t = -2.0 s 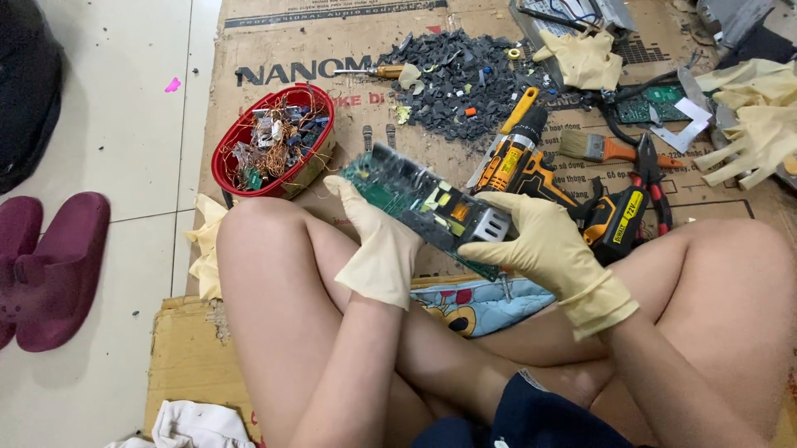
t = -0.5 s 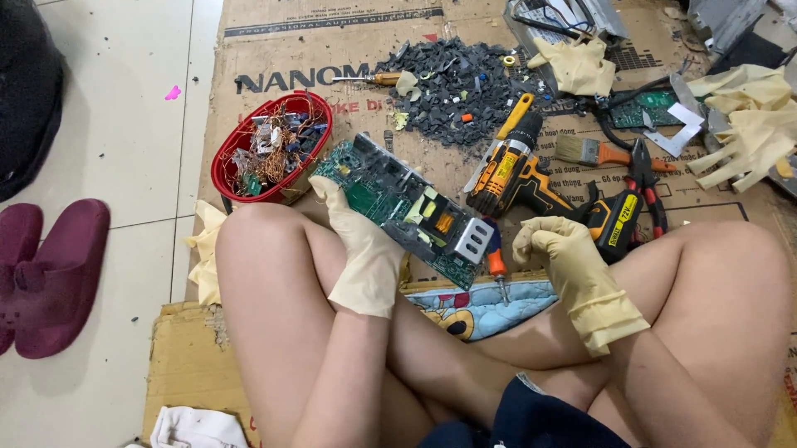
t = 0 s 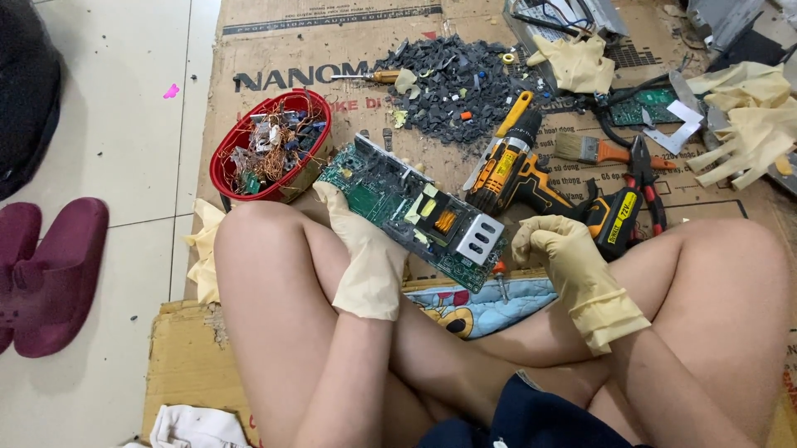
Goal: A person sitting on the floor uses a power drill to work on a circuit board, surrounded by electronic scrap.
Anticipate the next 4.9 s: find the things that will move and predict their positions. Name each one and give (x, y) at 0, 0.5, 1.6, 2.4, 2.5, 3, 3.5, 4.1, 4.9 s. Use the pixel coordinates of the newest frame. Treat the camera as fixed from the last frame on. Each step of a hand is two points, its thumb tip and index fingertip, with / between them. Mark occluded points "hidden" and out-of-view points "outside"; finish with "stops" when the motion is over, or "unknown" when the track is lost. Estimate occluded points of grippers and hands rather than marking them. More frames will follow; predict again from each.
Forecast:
green circuit board with metal bracket: (411, 212) (411, 202) (387, 211) (389, 184) (390, 184) (395, 189) (420, 189) (433, 206) (422, 215)
yellow and black cordless drill: (538, 187) (538, 187) (487, 235) (501, 302) (504, 305) (517, 315) (594, 277) (628, 284) (574, 271)
left hand: (316, 177)/(365, 159) (353, 171)/(353, 152) (337, 174)/(322, 173) (365, 168)/(358, 159) (373, 164)/(354, 157) (364, 182)/(377, 166) (412, 169)/(399, 187) (442, 164)/(432, 171) (452, 194)/(428, 187)
right hand: (529, 246)/(520, 245) (539, 228)/(517, 225) (489, 245)/(484, 216) (477, 322)/(481, 252) (478, 325)/(482, 253) (488, 339)/(499, 260) (539, 299)/(533, 257) (605, 292)/(591, 298) (550, 282)/(539, 291)

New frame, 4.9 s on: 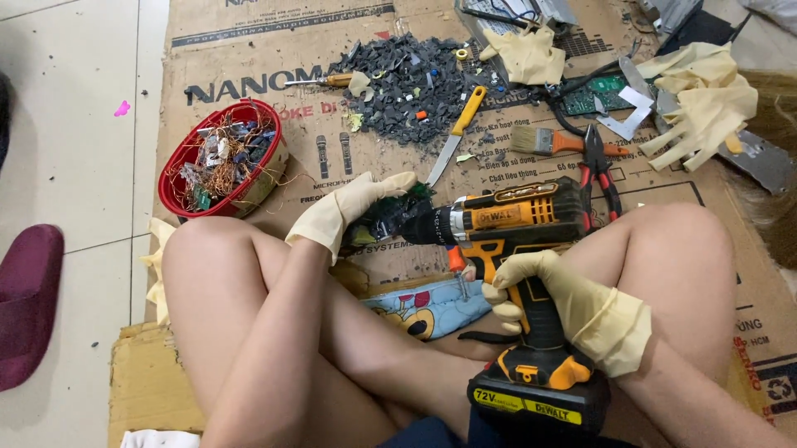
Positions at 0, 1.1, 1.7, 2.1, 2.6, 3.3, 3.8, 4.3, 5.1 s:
left hand: (411, 196)/(389, 191) (407, 178)/(386, 187) (421, 195)/(384, 200) (414, 189)/(382, 210) (409, 182)/(384, 198) (415, 195)/(401, 216) (392, 182)/(393, 181) (398, 188)/(369, 188) (404, 192)/(372, 209)
right hand: (506, 279)/(495, 289) (500, 280)/(488, 293) (511, 274)/(515, 281) (513, 271)/(507, 282) (514, 278)/(509, 282) (511, 280)/(500, 283) (517, 289)/(510, 301) (506, 293)/(501, 300) (514, 288)/(501, 302)

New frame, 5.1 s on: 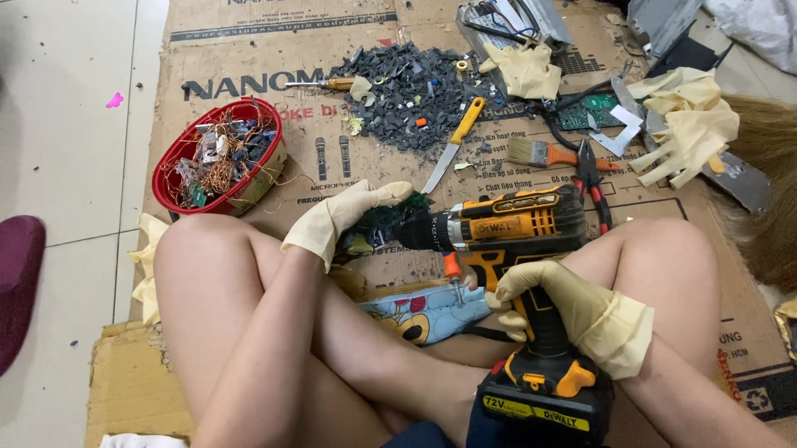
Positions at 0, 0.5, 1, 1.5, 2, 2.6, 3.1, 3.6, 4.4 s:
green circuit board with metal bracket: (379, 228) (380, 237) (377, 236) (362, 181) (374, 196) (377, 194) (422, 188) (414, 192) (401, 190)
yellow and black cordless drill: (526, 274) (532, 281) (522, 283) (582, 243) (536, 175) (544, 170) stops
blue and orange screwdriver: (452, 265) (452, 265) (452, 265) (452, 265) (452, 265) (455, 246) (508, 187) (503, 213) (453, 198)
left hand: (408, 194)/(375, 209) (410, 214)/(381, 231) (407, 212)/(381, 230) (364, 101)/(379, 135) (321, 132)/(354, 142) (375, 103)/(374, 143) (417, 129)/(430, 164) (401, 134)/(416, 156) (393, 138)/(383, 133)
right hand: (514, 290)/(501, 304) (509, 299)/(506, 313) (501, 305)/(502, 321) (535, 252)/(535, 218) (525, 173)/(533, 164) (444, 227)/(468, 238) (532, 205)/(520, 184) (489, 235)/(493, 203) (447, 218)/(444, 196)

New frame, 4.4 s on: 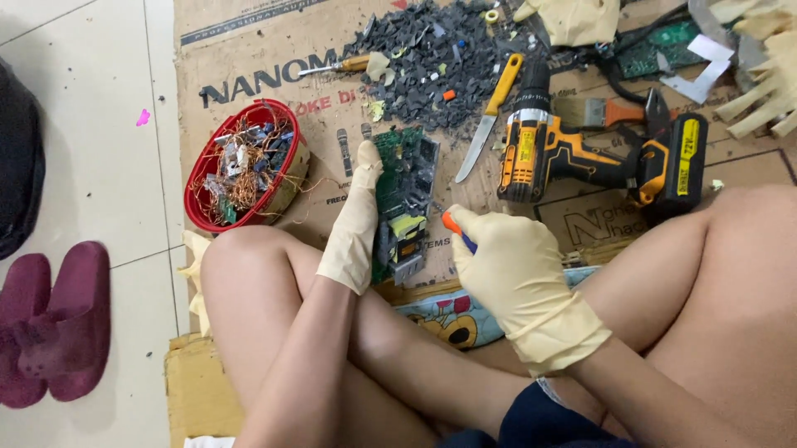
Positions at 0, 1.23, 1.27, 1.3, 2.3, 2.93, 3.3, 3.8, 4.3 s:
green circuit board with metal bracket: (405, 205) (398, 210) (397, 210) (396, 210) (410, 214) (420, 222) (419, 218) (412, 221) (406, 213)
blue and orange screwdriver: (455, 225) (452, 229) (455, 225) (458, 221) (481, 231) (496, 256) (473, 257) (470, 252) (471, 236)
left hand: (385, 155)/(379, 141) (362, 143)/(372, 157) (361, 143)/(372, 157) (361, 146)/(370, 157) (375, 179)/(397, 165) (409, 212)/(402, 195) (395, 182)/(406, 167) (384, 169)/(405, 164) (382, 160)/(394, 152)
right hand: (455, 239)/(449, 213) (455, 236)/(443, 210) (456, 236)/(445, 208) (457, 235)/(447, 208) (490, 247)/(490, 219) (495, 269)/(496, 238) (477, 267)/(465, 242) (475, 263)/(467, 238) (473, 241)/(476, 224)

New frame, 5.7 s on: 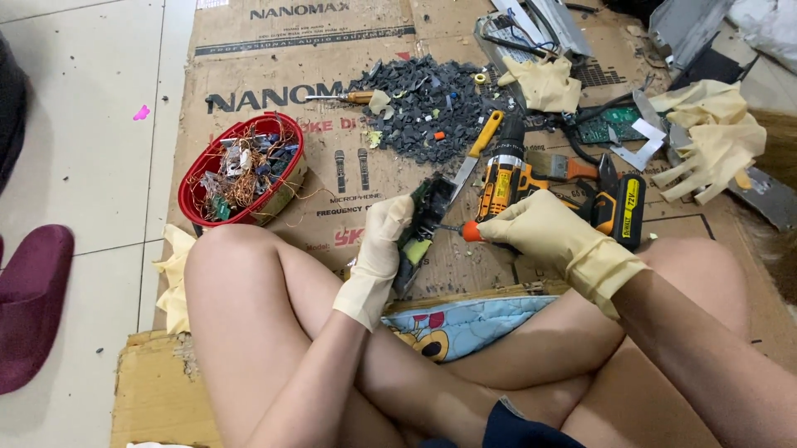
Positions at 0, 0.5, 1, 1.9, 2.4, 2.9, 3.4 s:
green circuit board with metal bracket: (422, 233) (417, 230) (413, 226) (403, 224) (401, 227) (409, 226) (408, 225)
blue and orange screwdriver: (474, 231) (462, 228) (456, 233) (447, 232) (445, 230) (455, 245) (450, 235)
left hand: (411, 207)/(419, 222) (416, 194)/(409, 226) (404, 187)/(397, 216) (391, 180)/(388, 211) (391, 184)/(393, 214) (401, 194)/(399, 214) (398, 182)/(393, 214)
right hand: (487, 231)/(486, 242) (469, 227)/(472, 239) (459, 237)/(457, 226) (448, 238)/(453, 221) (449, 231)/(445, 215) (456, 252)/(451, 234) (458, 238)/(457, 229)

